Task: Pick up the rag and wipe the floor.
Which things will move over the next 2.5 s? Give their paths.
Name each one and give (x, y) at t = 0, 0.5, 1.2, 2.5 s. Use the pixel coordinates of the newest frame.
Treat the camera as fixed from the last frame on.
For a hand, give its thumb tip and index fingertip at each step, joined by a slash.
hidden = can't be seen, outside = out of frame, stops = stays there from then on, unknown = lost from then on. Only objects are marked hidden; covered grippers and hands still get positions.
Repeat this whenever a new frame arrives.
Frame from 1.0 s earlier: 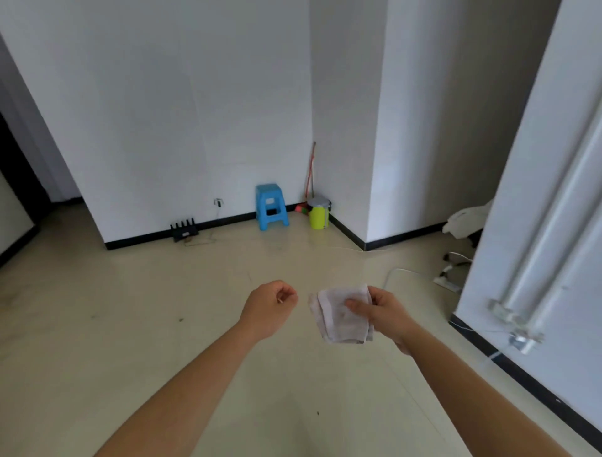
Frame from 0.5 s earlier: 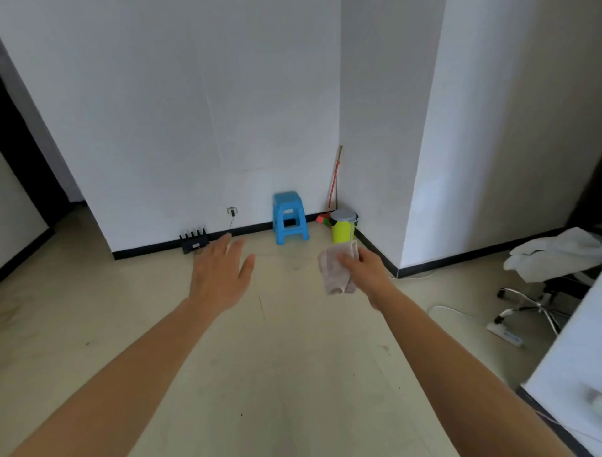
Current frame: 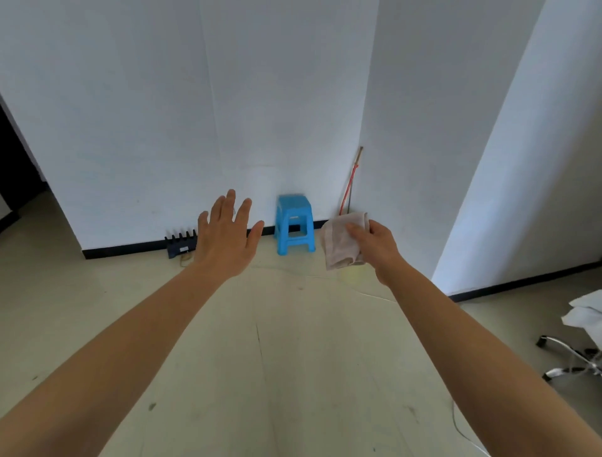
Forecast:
pale gray folded rag: (343, 240) (326, 188) (296, 154) (305, 177)
left hand: (256, 224)/(243, 200) (276, 175)/(271, 165) (263, 147)/(259, 142) (286, 191)/(286, 192)
right hand: (352, 225)/(349, 225) (331, 180)/(330, 180) (299, 149)/(298, 150) (306, 177)/(305, 178)

